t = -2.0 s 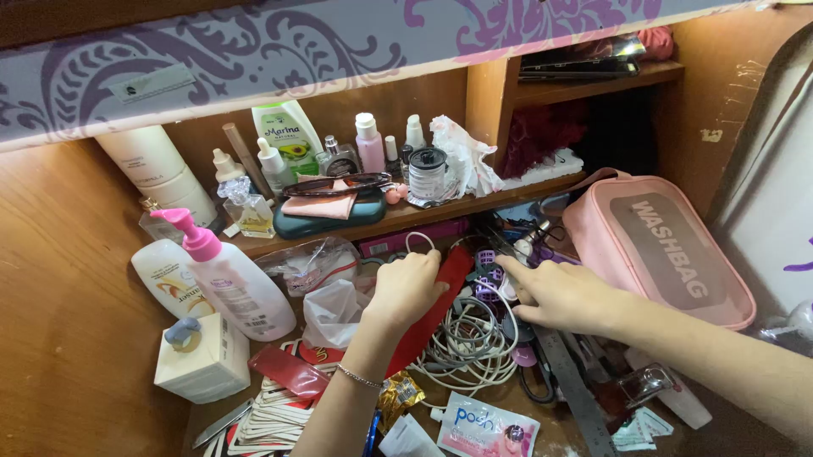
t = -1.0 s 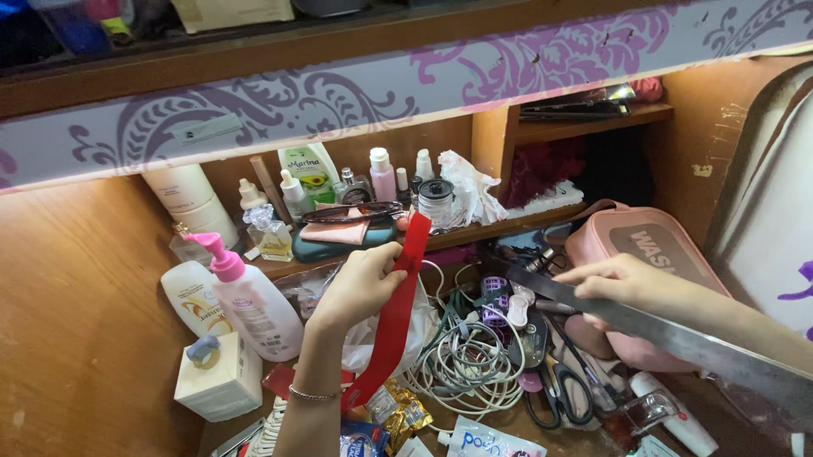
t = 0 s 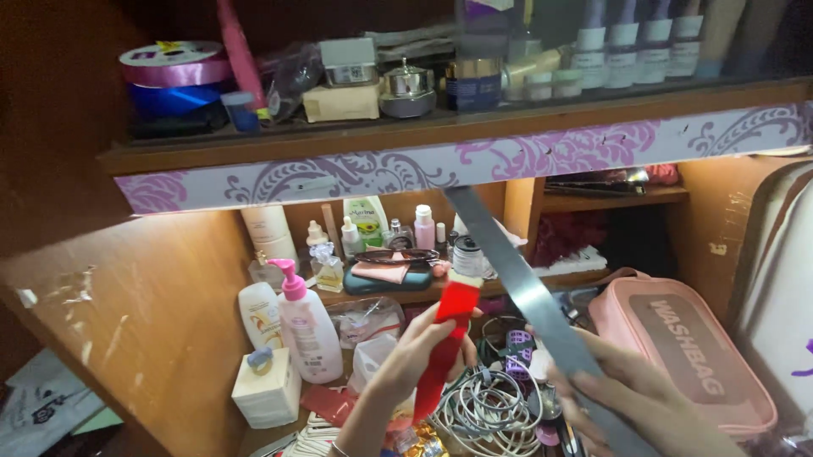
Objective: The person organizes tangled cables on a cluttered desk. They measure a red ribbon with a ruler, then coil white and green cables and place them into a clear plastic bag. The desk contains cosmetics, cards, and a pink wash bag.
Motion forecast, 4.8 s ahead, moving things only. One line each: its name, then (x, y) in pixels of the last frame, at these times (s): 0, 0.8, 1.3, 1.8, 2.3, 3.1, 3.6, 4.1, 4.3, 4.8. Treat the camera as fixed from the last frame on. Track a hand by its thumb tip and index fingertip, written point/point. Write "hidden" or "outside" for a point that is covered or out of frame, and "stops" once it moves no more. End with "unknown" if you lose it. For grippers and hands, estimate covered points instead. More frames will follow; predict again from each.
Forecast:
red plastic ruler sleeve: (442, 355) (457, 407) (456, 436) (465, 440) outside outside outside outside outside outside
steel ruler: (546, 317) (470, 164) (527, 211) (500, 216) (523, 219) (520, 250) (490, 280) (508, 290) (500, 289) (474, 303)
left hand: (453, 323)/(479, 314) (471, 376)/(486, 381) (469, 408)/(489, 392) (478, 411)/(501, 412) (484, 416)/(510, 433) (497, 409)/(528, 444) (484, 385)/(512, 407) (485, 397)/(518, 399) (489, 384)/(522, 404) (470, 368)/(494, 399)
right hand: (569, 378)/(535, 350) (475, 247)/(458, 229) (525, 196)/(523, 188) (491, 244)/(490, 217) (503, 270)/(507, 254) (506, 322)/(489, 313) (467, 354)/(459, 353) (502, 302)/(464, 311) (488, 308)/(450, 319) (457, 331)/(432, 332)

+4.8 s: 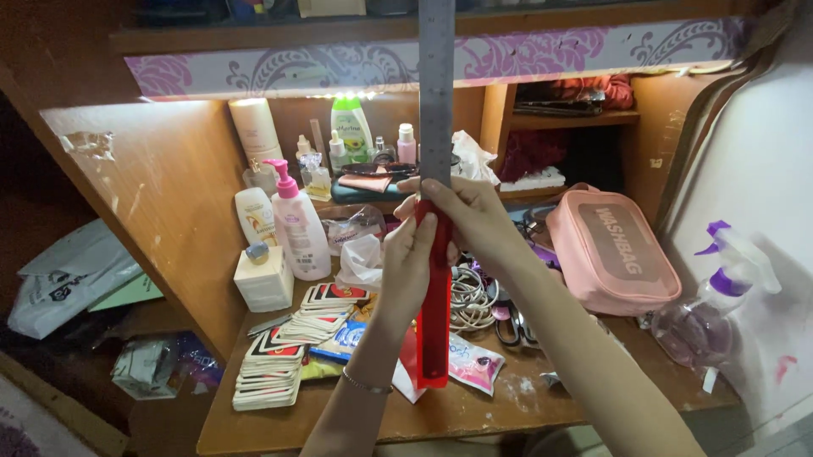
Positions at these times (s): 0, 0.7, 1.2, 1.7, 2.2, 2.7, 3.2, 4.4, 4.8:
red plastic ruler sleeve: (434, 298) (445, 320) (452, 327) (433, 318) (409, 291) (403, 315) (397, 316) (434, 337) (430, 344)
steel ruler: (436, 159) (458, 198) (447, 222) (433, 229) (397, 199) (380, 228) (370, 229) (433, 272) (429, 299)
left hand: (432, 216)/(449, 240) (445, 242)/(474, 249) (445, 207)/(470, 229) (429, 204)/(446, 220) (394, 195)/(421, 186) (381, 235)/(414, 218) (372, 241)/(409, 233) (429, 251)/(455, 280) (422, 247)/(440, 266)
right hand: (421, 176)/(403, 186) (454, 141)/(425, 156) (433, 163)/(413, 181) (425, 170)/(412, 178) (403, 449)/(395, 442) unknown

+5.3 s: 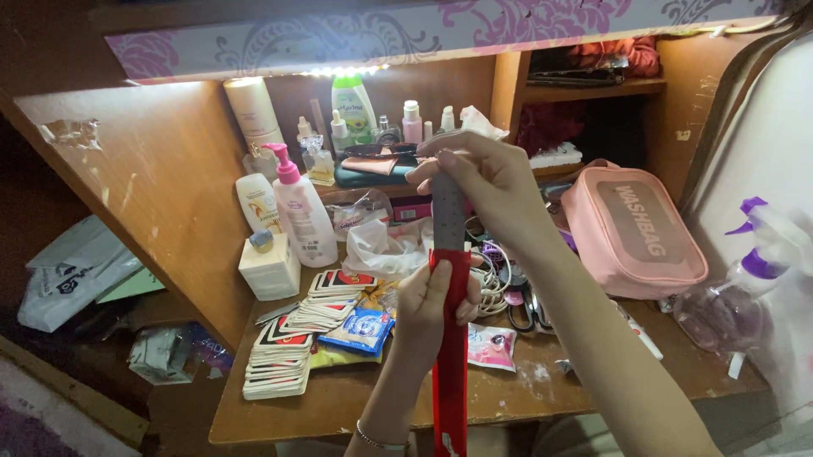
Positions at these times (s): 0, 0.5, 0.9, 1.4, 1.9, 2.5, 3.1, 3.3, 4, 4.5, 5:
red plastic ruler sleeve: (450, 362) (442, 366) (412, 368) (250, 210) (204, 136) (150, 164) (148, 157) (246, 209) stops
steel ruler: (450, 324) (440, 361) (411, 368) (249, 210) (203, 136) (148, 164) (146, 157) (251, 203) stops
small white paper packet: (459, 292) (459, 292) (459, 292) (459, 292) (459, 292) (459, 292) (459, 292) (459, 292) (459, 292) (458, 266) (466, 269)
left hand: (447, 261)/(480, 261) (433, 253)/(459, 270) (393, 242)/(422, 268) (20, 42)/(83, 32) (136, 242)/(153, 219) (211, 297)/(220, 271) (214, 287)/(220, 261) (233, 285)/(243, 268) (361, 265)/(379, 305) (450, 228)/(449, 242) (458, 254)/(457, 259)
right hand: (441, 159)/(419, 148) (424, 231)/(397, 230) (381, 241)/(374, 238) (287, 248)/(274, 241) (202, 178)/(197, 142) (162, 200)/(172, 154) (176, 196)/(196, 154) (206, 205)/(215, 161) (437, 231)/(454, 257) (468, 272)/(470, 268) (478, 275)/(481, 257)

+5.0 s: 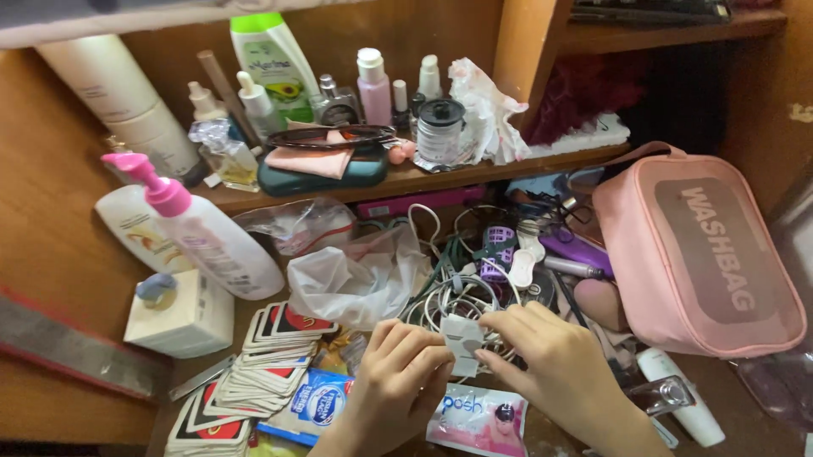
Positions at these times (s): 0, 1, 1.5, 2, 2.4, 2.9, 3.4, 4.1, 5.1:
small white paper packet: (461, 344) (457, 346) (452, 350) (456, 349) (509, 300) hidden hidden (551, 320) (551, 320)
white charging cable: (429, 248) (429, 248) (429, 248) (429, 248) (429, 248) (429, 248) (429, 248) (405, 235) (410, 163)
left hand: (451, 358)/(448, 362) (454, 369)/(459, 369) (399, 338)/(398, 323) (395, 339)/(386, 310) (389, 335)/(383, 313) (378, 334)/(381, 319) (344, 349)/(379, 311) (348, 329)/(373, 309) (424, 266)/(426, 261)
right hand: (479, 354)/(482, 325) (493, 338)/(495, 314) (469, 362)/(463, 311) (480, 343)/(472, 329) (539, 306)/(534, 296) (566, 300)/(551, 287) (480, 347)/(482, 320) (400, 272)/(401, 250) (443, 161)/(431, 149)

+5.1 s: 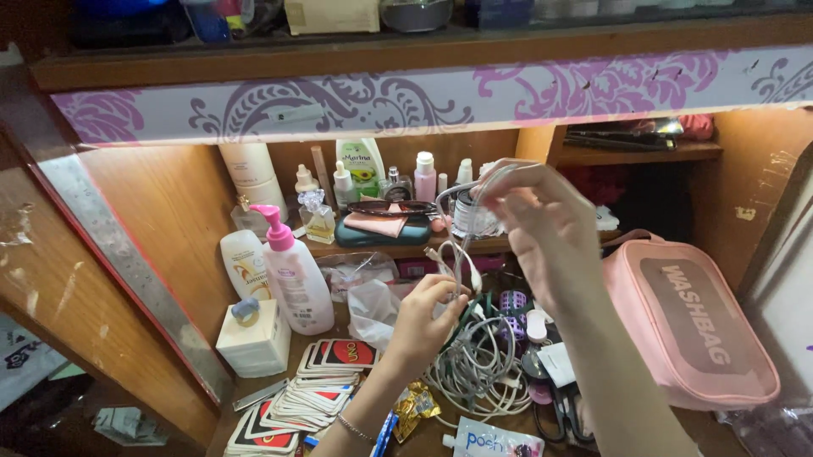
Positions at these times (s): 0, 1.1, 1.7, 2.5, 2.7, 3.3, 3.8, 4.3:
white charging cable: (460, 222) (486, 224) (510, 218) (430, 222) (433, 226) (421, 237) (440, 212) (449, 211)
left hand: (464, 297)/(465, 295) (398, 230)/(404, 225) (367, 256)/(375, 268) (372, 241)/(354, 273) (391, 241)/(369, 270) (403, 236)/(390, 263) (468, 254)/(463, 247) (447, 229)/(447, 259)
right hand: (497, 201)/(492, 194) (594, 186)/(574, 198) (716, 155)/(716, 176) (497, 253)/(485, 229) (472, 264)/(460, 231) (439, 236)/(433, 258) (463, 178)/(449, 206) (459, 182)/(448, 208)

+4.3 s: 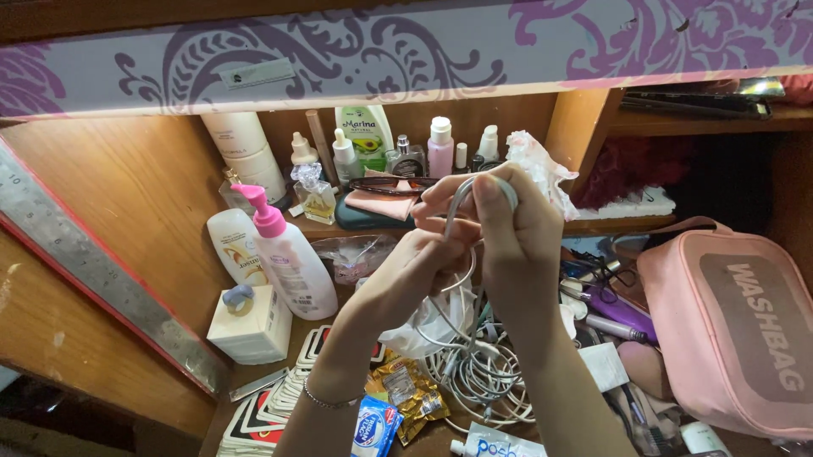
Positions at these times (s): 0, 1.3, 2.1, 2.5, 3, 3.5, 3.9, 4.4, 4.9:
white charging cable: (467, 209) (460, 215) (424, 223) (446, 229) (455, 223) (432, 260) (458, 252) (491, 207) (507, 201)
translucent white plastic bag: (429, 324) (429, 324) (429, 324) (429, 324) (429, 324) (403, 314) (389, 311) (388, 282) (398, 284)
left hand: (464, 235)/(463, 268) (419, 218)/(405, 251) (400, 192)/(416, 217) (429, 208)/(435, 225) (410, 266)/(407, 256) (386, 286)/(387, 277) (357, 277)/(366, 278) (342, 251)/(352, 255) (348, 247)/(356, 256)
right hand: (484, 178)/(466, 212) (494, 195)/(508, 138) (390, 273)/(403, 165) (413, 274)/(407, 240) (450, 252)/(449, 258) (454, 283)/(465, 288) (480, 272)/(491, 283) (475, 225)/(480, 244) (485, 229)/(495, 238)

